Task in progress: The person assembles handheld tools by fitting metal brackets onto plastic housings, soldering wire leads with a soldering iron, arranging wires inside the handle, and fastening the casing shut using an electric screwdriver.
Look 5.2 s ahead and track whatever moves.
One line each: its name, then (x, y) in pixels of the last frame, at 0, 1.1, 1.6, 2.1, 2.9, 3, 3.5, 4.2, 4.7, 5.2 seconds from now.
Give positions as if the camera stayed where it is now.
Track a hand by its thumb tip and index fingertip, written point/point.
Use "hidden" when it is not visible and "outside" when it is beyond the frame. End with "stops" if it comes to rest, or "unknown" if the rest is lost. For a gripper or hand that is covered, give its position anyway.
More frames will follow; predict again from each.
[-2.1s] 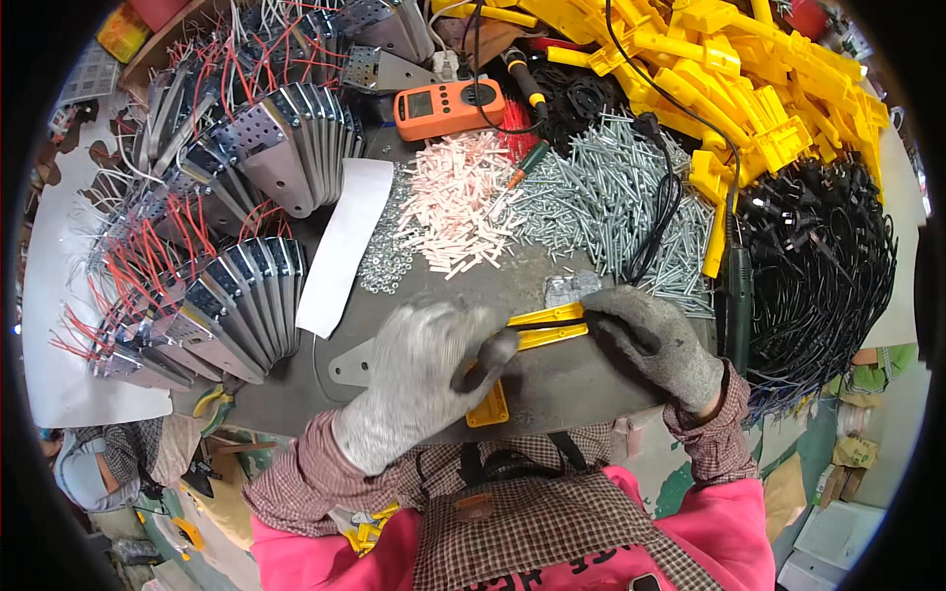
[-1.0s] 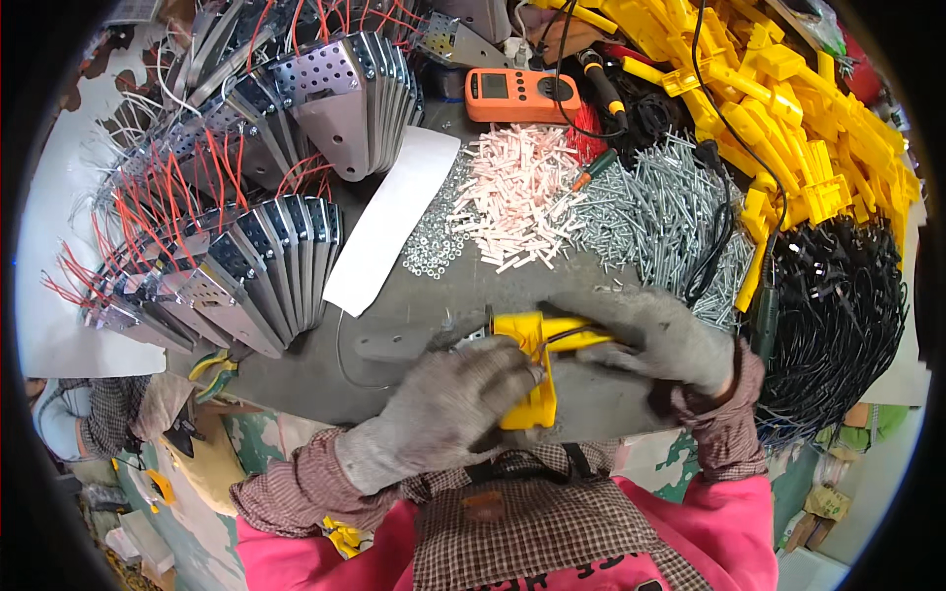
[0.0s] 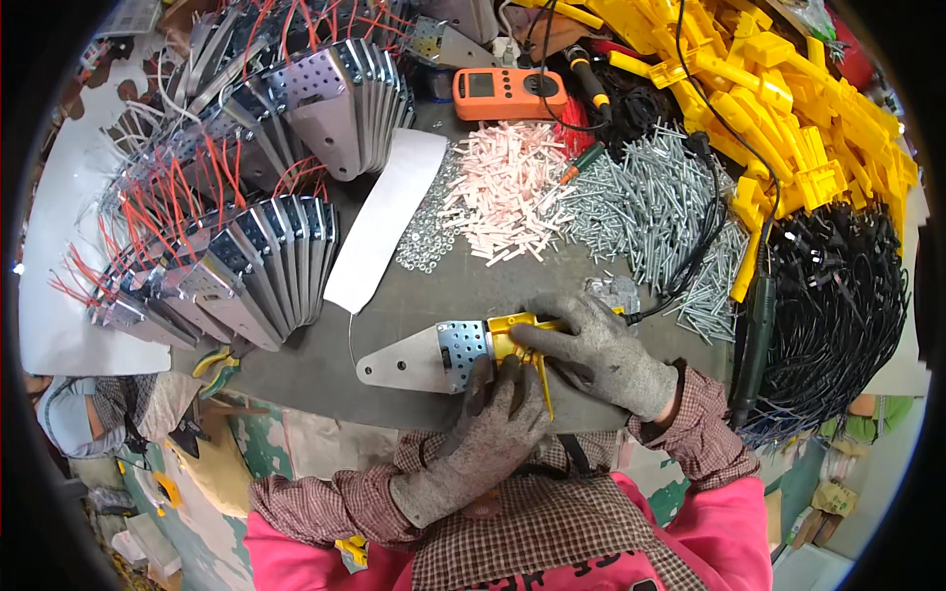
yellow tool housing with metal plate and cord: (503, 338) (480, 336) (514, 344) (508, 341) (516, 346) (516, 349) (474, 319) (495, 331) (504, 333) (505, 332)
yellow plastic housing cover: hidden hidden (848, 182) (803, 297) (603, 401) (637, 379) (578, 231) (648, 306) (612, 308) (731, 363)
left hand: (525, 431)/(533, 385) (503, 427)/(519, 390) (527, 440)/(529, 395) (528, 436)/(530, 391) (531, 441)/(539, 400) (526, 442)/(529, 400) (498, 247)/(514, 269) (518, 419)/(527, 387) (509, 428)/(523, 392) (517, 433)/(526, 394)
right hand: (550, 360)/(522, 336) (709, 65)/(709, 62) (846, 226)/(857, 208) (728, 341)/(736, 300) (602, 394)/(584, 329) (625, 375)/(611, 320) (611, 285)/(601, 263) (645, 334)/(640, 300) (636, 335)/(633, 299) (664, 321)/(663, 306)

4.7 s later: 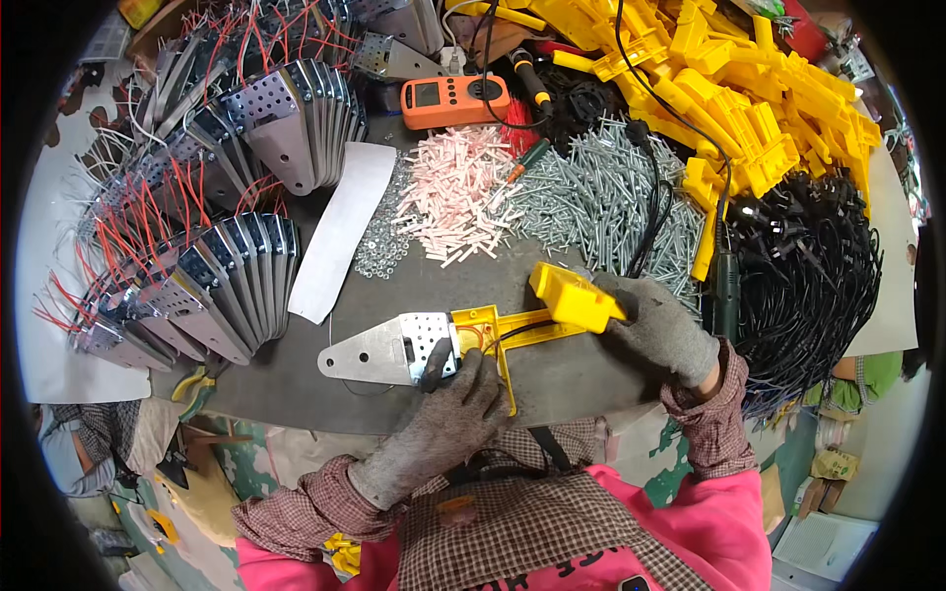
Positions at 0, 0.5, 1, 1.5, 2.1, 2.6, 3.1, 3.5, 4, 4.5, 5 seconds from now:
yellow tool housing with metal plate and cord: (470, 334) (470, 332) (498, 351) (456, 370) (407, 331) (446, 340) (446, 340) (428, 327) (431, 338) (466, 377) (466, 377)
yellow plastic housing cover: (573, 298) (698, 337) (670, 378) (511, 364) (520, 329) (478, 332) (478, 332) (481, 333) (485, 339) (493, 352) (493, 352)
left hand: (482, 425)/(491, 388) (491, 430)/(494, 390) (496, 432)/(502, 403) (474, 458)/(488, 432) (539, 367)/(545, 277) (517, 210)/(522, 195) (506, 199)/(514, 178) (462, 410)/(470, 385) (459, 439)/(480, 418) (530, 217)/(528, 203) (523, 213)/(525, 204)
right hand: (598, 321)/(591, 287) (621, 302)/(619, 288) (602, 310)/(612, 304) (536, 360)/(524, 313) (537, 289)/(541, 285) (552, 219)/(543, 209) (553, 219)/(554, 208) (559, 351)/(548, 337) (520, 422)/(509, 405) (563, 218)/(555, 204) (571, 219)/(575, 203)

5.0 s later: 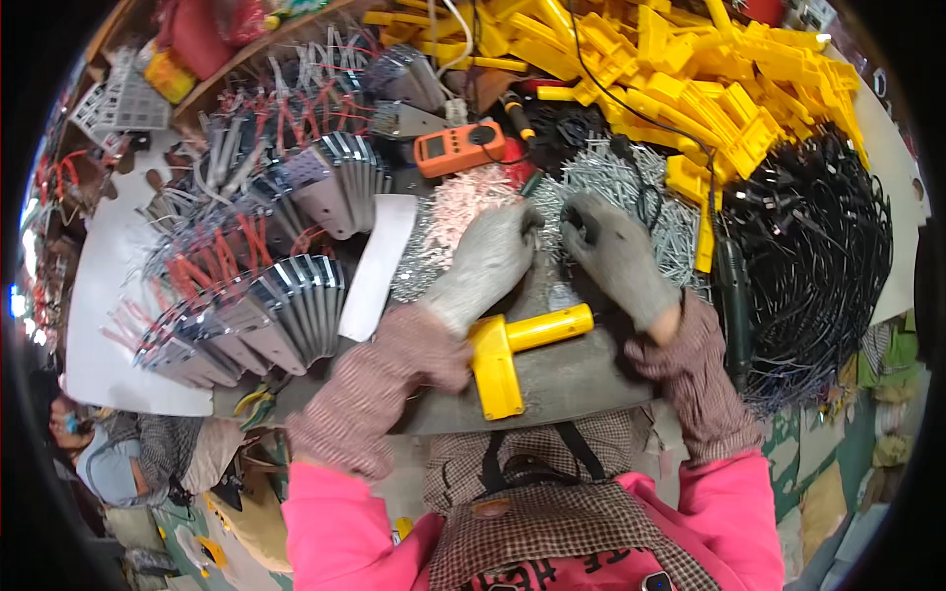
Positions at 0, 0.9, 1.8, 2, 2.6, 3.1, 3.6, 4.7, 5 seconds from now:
yellow plastic housing cover: (504, 349) (504, 349) (504, 349) (504, 349) (504, 349) (504, 349) (504, 349) (496, 376) (507, 365)
long silver screw: hidden hidden hidden (639, 326) (623, 357) (613, 342) (564, 368) (505, 362) (516, 359)
left hand: (536, 238)/(539, 230) (558, 284)/(560, 271) (474, 329)/(488, 280) (532, 239)/(537, 217) (527, 240)/(524, 211) (517, 229)/(523, 205) (531, 231)/(529, 208) (506, 339)/(521, 309) (516, 329)/(516, 319)
right hand: (575, 237)/(577, 223) (582, 358)/(578, 342) (653, 341)/(657, 319) (682, 326)/(677, 301) (640, 365)/(636, 350) (631, 355)/(625, 337) (588, 375)/(580, 358) (540, 385)/(524, 359) (545, 384)/(533, 361)

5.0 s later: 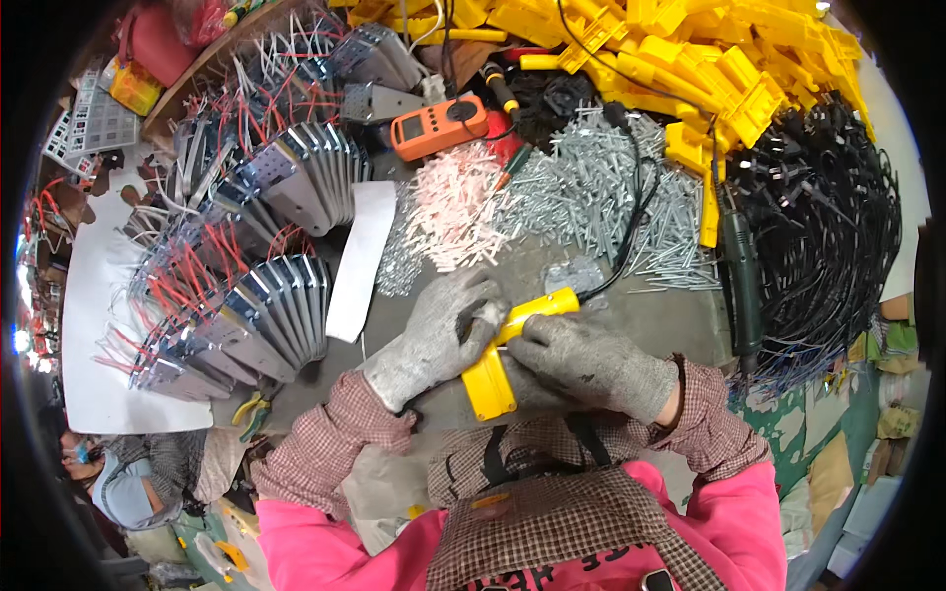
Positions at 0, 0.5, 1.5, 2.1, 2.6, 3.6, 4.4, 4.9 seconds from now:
yellow tool housing with metal plate and cord: (467, 372) (473, 356) (436, 346) stops
yellow plastic housing cover: (491, 361) (508, 338) (557, 303) stops
dark green electric screwdriver: (742, 285) (732, 269) (671, 289) (668, 273) (678, 289) (628, 269) (642, 247) (648, 250)
left hand: (498, 319)/(497, 308) (516, 364)/(507, 308) (561, 339)/(557, 290) (551, 343)/(550, 289) (545, 349)/(542, 301) (544, 343)/(539, 304) (548, 347)/(546, 293) (549, 345)/(547, 293)
right hand: (535, 374)/(520, 351) (725, 306)/(749, 262) (689, 368)/(588, 269) (704, 334)/(601, 282) (715, 342)/(627, 239) (663, 281)/(577, 264) (657, 304)/(595, 236) (668, 306)/(611, 222)

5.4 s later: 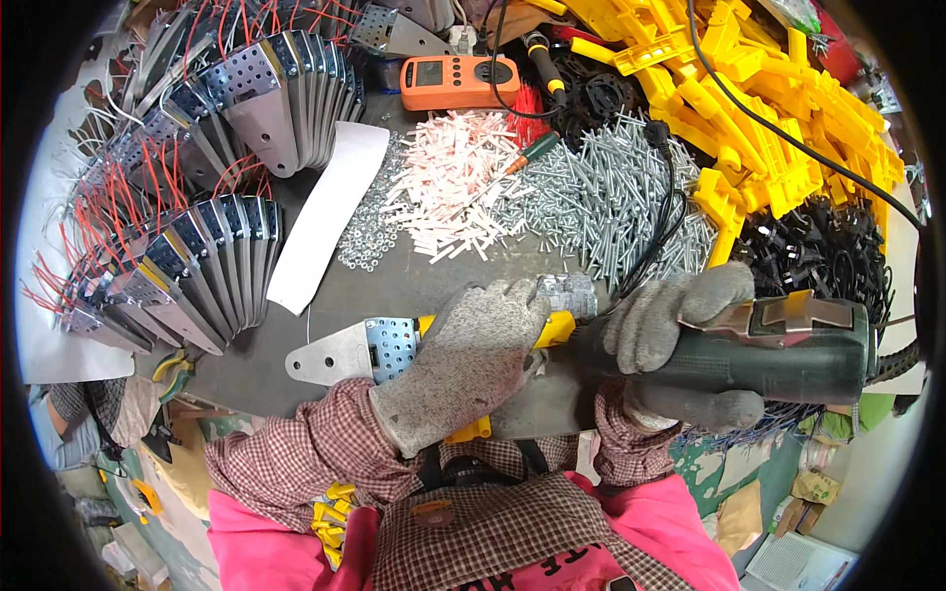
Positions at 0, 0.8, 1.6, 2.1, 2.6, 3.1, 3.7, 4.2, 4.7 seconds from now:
yellow tool housing with metal plate and cord: (409, 340) (411, 341) (412, 339) (413, 347) (411, 339) (411, 338) (409, 338) (410, 341) (382, 350)
yellow plastic housing cover: (553, 328) (553, 332) (549, 334) (437, 349) (549, 324) (543, 325) (542, 322) (546, 327) (485, 373)
dark green electric screwdriver: (739, 352) (741, 350) (721, 319) (700, 356) (724, 318) (707, 294) (711, 346) (750, 349) (763, 273)
left hand: (530, 358)/(542, 303) (531, 365)/(538, 310) (538, 358)/(538, 305) (538, 360)/(541, 314) (535, 362)/(549, 300) (542, 365)/(555, 296) (528, 361)/(544, 303) (539, 363)/(550, 306) (522, 340)/(526, 307)
right hand: (775, 426)/(712, 290) (776, 432)/(729, 288) (723, 456)/(693, 279) (675, 448)/(615, 290) (762, 396)/(683, 248) (744, 306)/(705, 220) (729, 357)/(731, 256) (783, 419)/(744, 271) (785, 288)/(742, 237)

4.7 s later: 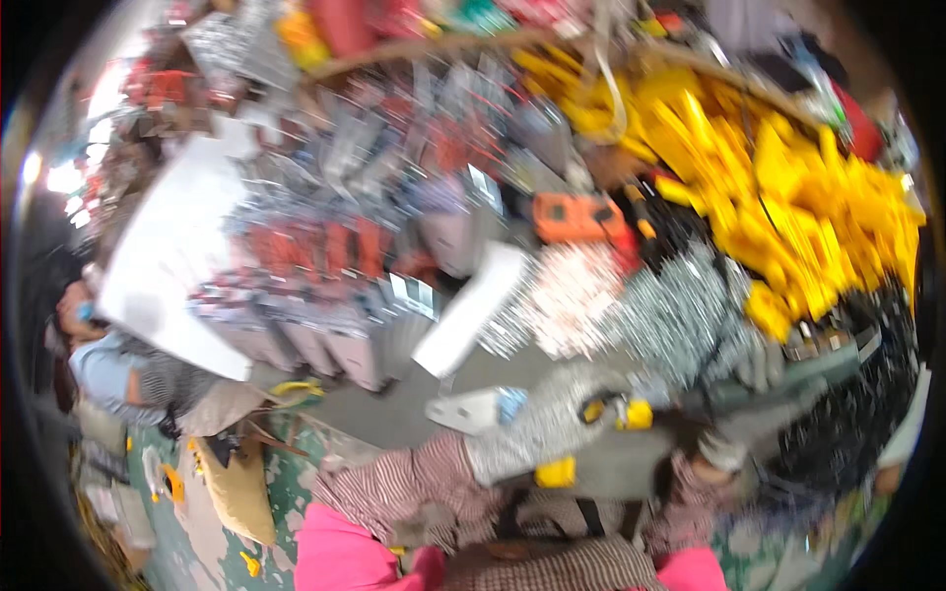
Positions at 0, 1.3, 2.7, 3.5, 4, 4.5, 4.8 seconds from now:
yellow tool housing with metal plate and cord: (514, 405) (548, 402) (528, 400) (530, 405) (535, 403) (534, 403) (527, 398)
yellow plastic housing cover: (569, 455) (550, 422) (620, 407) (529, 404) (531, 404) (531, 403) (614, 413)
dark green electric screwdriver: (798, 365) (773, 423) (776, 412) (768, 413) (765, 411) stops
left hand: (612, 410)/(618, 387) outside (616, 424)/(626, 407) (618, 428)/(634, 410) (626, 426)/(656, 385) (629, 428)/(659, 378) (612, 432)/(634, 389)
right hand: (815, 374)/(783, 338) (728, 532)/(713, 514) (817, 391)/(789, 400) (829, 407)/(794, 398) (825, 414)/(785, 398) (807, 436)/(764, 389) (806, 447)/(745, 367)

